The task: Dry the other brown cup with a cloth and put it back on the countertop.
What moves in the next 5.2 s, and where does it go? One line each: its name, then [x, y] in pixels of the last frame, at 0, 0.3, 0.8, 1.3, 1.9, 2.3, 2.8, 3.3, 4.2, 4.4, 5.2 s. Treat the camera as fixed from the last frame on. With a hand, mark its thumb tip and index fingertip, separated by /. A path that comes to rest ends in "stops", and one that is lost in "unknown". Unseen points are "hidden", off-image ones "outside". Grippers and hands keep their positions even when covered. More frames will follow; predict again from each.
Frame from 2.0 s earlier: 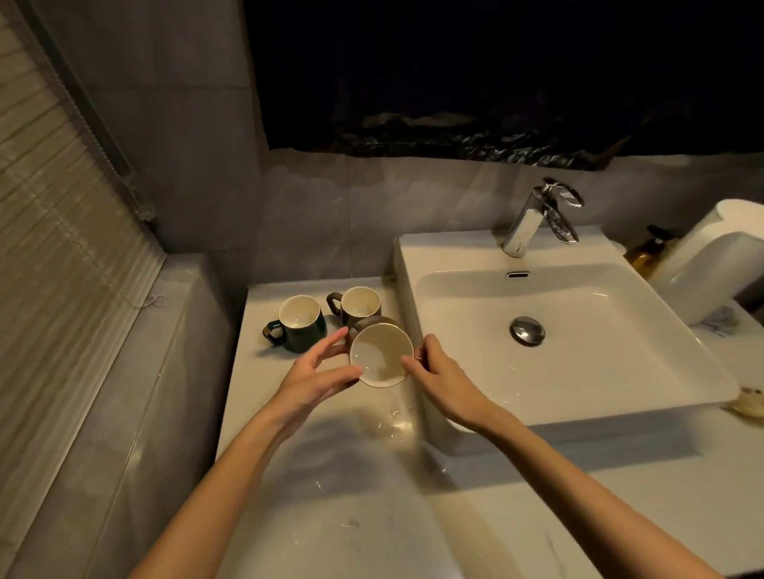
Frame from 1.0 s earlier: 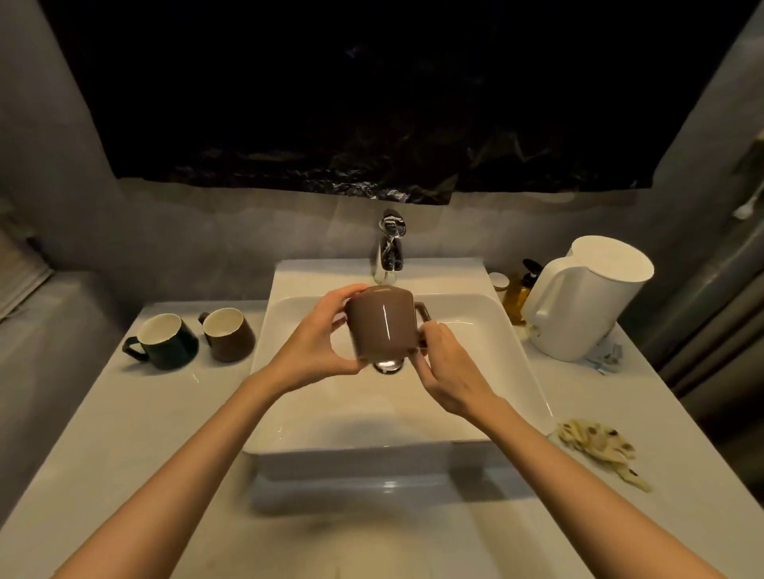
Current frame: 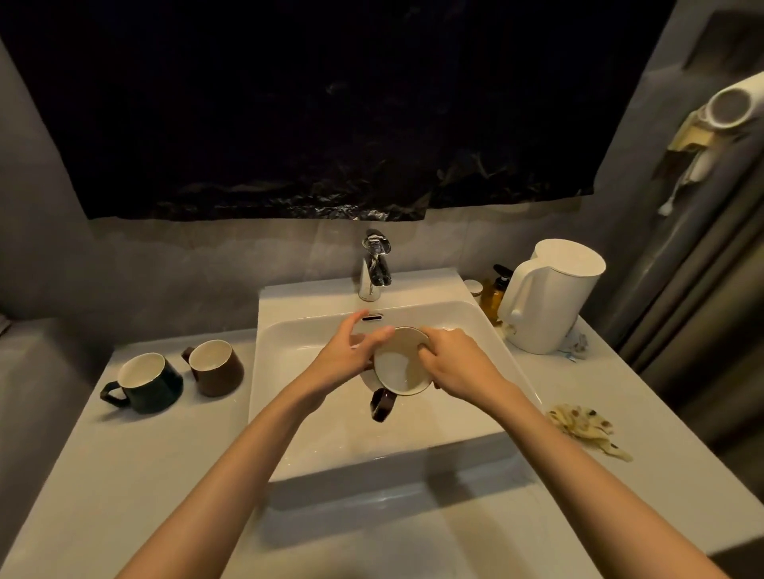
brown mug: [398, 363] [440, 357] [501, 355] [515, 356] [477, 333] [429, 323] [395, 325] [390, 308] [391, 319] [383, 323] [376, 301]
yellow patterned cloth: [585, 427] [585, 427] [585, 427] [574, 409] [491, 340] [443, 341] [425, 337] [437, 307] [405, 283] [399, 281] [437, 297]
left hand: [390, 324]/[373, 308] [414, 368]/[418, 382] [474, 346]/[481, 361] [485, 344]/[493, 366] [455, 323]/[468, 344] [403, 321]/[416, 340] [366, 324]/[373, 348] [366, 320]/[367, 357] [395, 351]/[386, 350] [392, 353]/[383, 352] [368, 310]/[359, 331]
right hand: [421, 341]/[406, 337] [466, 351]/[461, 355] [565, 362]/[553, 362] [581, 410]/[567, 402] [480, 357]/[469, 339] [432, 362]/[423, 351] [414, 349]/[407, 341] [419, 290]/[413, 278] [396, 292]/[384, 291] [392, 304]/[382, 306] [422, 291]/[421, 269]

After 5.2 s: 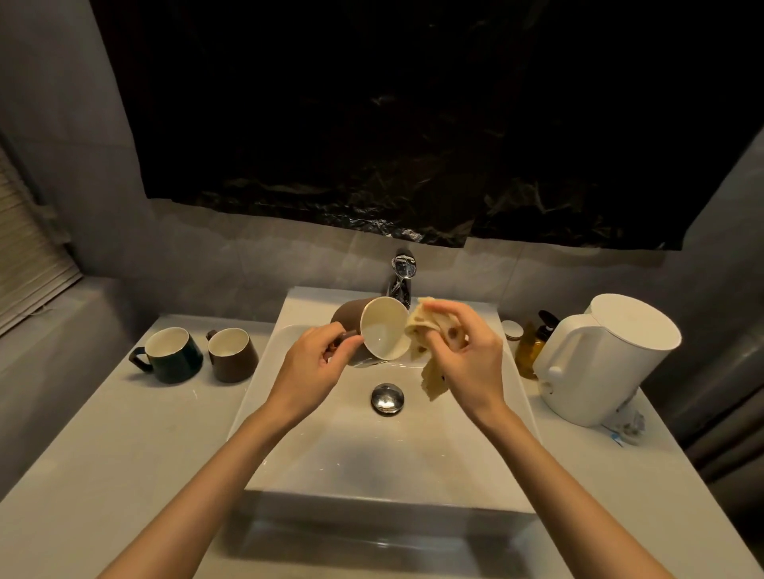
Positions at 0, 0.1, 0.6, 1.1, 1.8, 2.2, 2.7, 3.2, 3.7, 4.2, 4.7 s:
brown mug: [371, 328] [368, 327] [374, 312] [369, 336] [375, 308] [383, 324] [394, 321] [394, 336] [368, 346] [328, 314] [334, 320]
yellow patterned cloth: [432, 340] [409, 337] [375, 365] [390, 327] [383, 323] [433, 325] [416, 381] [451, 374] [428, 364] [374, 327] [387, 364]
left hand: [360, 336]/[347, 357] [363, 336]/[348, 356] [367, 334]/[353, 348] [366, 338]/[354, 360] [368, 324]/[359, 343] [360, 315]/[365, 336] [368, 318]/[380, 338] [350, 302]/[343, 298] [367, 339]/[366, 321] [328, 309]/[295, 292] [330, 315]/[307, 300]
right hand: [424, 328]/[427, 304] [401, 347]/[411, 313] [371, 357]/[362, 337] [411, 347]/[397, 350] [383, 306]/[374, 303] [451, 304]/[430, 298] [407, 304]/[389, 313] [413, 326]/[408, 340] [377, 313]/[375, 314] [369, 349]/[375, 299] [364, 343]/[369, 328]

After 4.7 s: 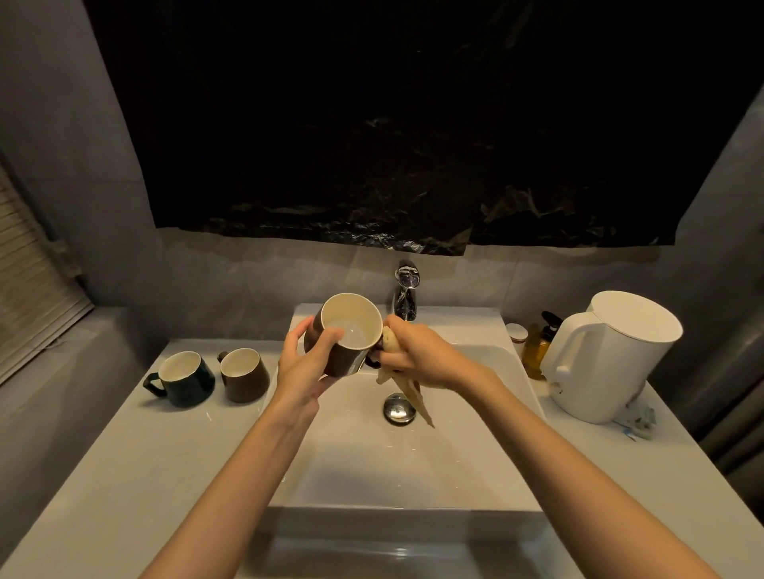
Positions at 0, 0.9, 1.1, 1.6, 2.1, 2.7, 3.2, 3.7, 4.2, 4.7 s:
brown mug: [345, 333] [337, 317] [338, 315] [394, 316] [503, 350] [495, 381] [388, 382] [188, 409] [150, 460] [157, 473]
yellow patterned cloth: [400, 372] [370, 365] [380, 324] [450, 385] [633, 470] [624, 489] [624, 489] hidden hidden hidden
left hand: [341, 328]/[318, 315] [330, 318]/[309, 320] [339, 322]/[299, 308] [387, 314]/[372, 312] [509, 346]/[484, 330] [509, 377]/[481, 361] [366, 372]/[362, 365] [125, 404]/[132, 383] [84, 469]/[109, 446] [98, 493]/[119, 466]
right hand: [375, 353]/[379, 338] [378, 313]/[380, 307] [376, 325]/[379, 309] [437, 338]/[439, 323] [601, 423]/[607, 409] [570, 394]/[551, 391] [430, 381]/[432, 398] [200, 400]/[203, 419] [155, 453]/[155, 462] [169, 464]/[165, 471]

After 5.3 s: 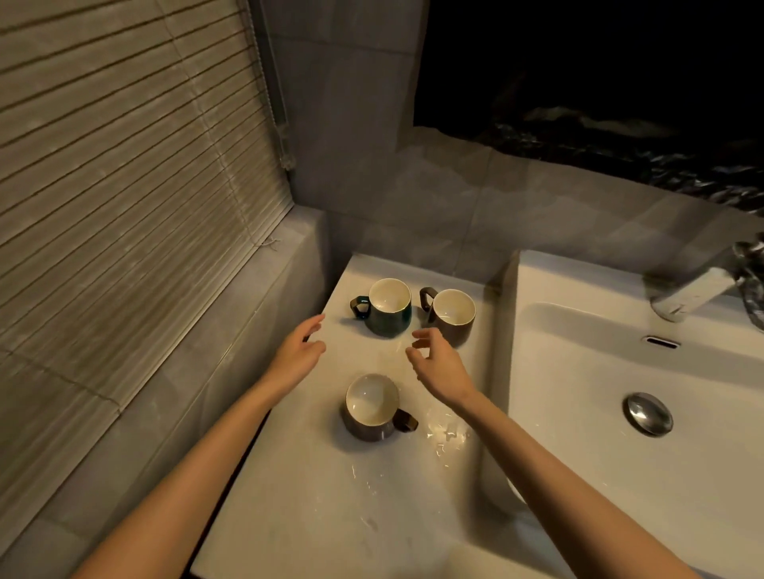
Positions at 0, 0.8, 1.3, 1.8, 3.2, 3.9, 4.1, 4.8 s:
brown mug: [372, 407] [372, 407] [372, 407] [372, 407] [372, 407] [372, 407] [375, 406] [433, 336]
brown mug: [451, 316] [451, 316] [440, 313] [417, 313] [411, 267] stops
dark green mug: [388, 307] [369, 301] [365, 304] [364, 303] [368, 253] [359, 251] stops
left hand: [319, 346]/[323, 313] [362, 333]/[379, 319] [361, 324]/[375, 272] [362, 320]/[378, 268] [364, 269]/[371, 228] [352, 336]/[360, 311] [356, 398]/[362, 373] [413, 348]/[415, 307]
right hand: [408, 345]/[413, 331] [387, 287]/[382, 275] [427, 326]/[444, 284] [420, 334]/[427, 276] [411, 281]/[425, 242] [398, 346]/[402, 333] [384, 392]/[397, 389] [453, 326]/[456, 322]

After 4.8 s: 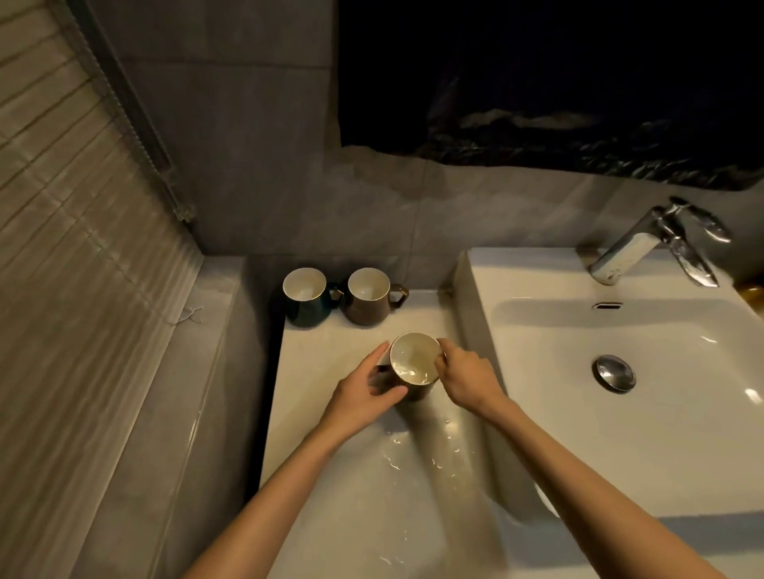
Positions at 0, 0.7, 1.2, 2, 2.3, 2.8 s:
brown mug: [413, 364] [415, 327] [411, 324] [425, 318] [425, 308] [425, 300]
left hand: [404, 391]/[391, 343] [363, 314]/[363, 288] [354, 321]/[349, 307] [346, 322]/[343, 308] stops
right hand: [437, 352]/[435, 345] [441, 316]/[440, 310] [425, 305]/[431, 284] [423, 322]/[419, 321] [426, 317]/[420, 311] [425, 308]/[420, 304]

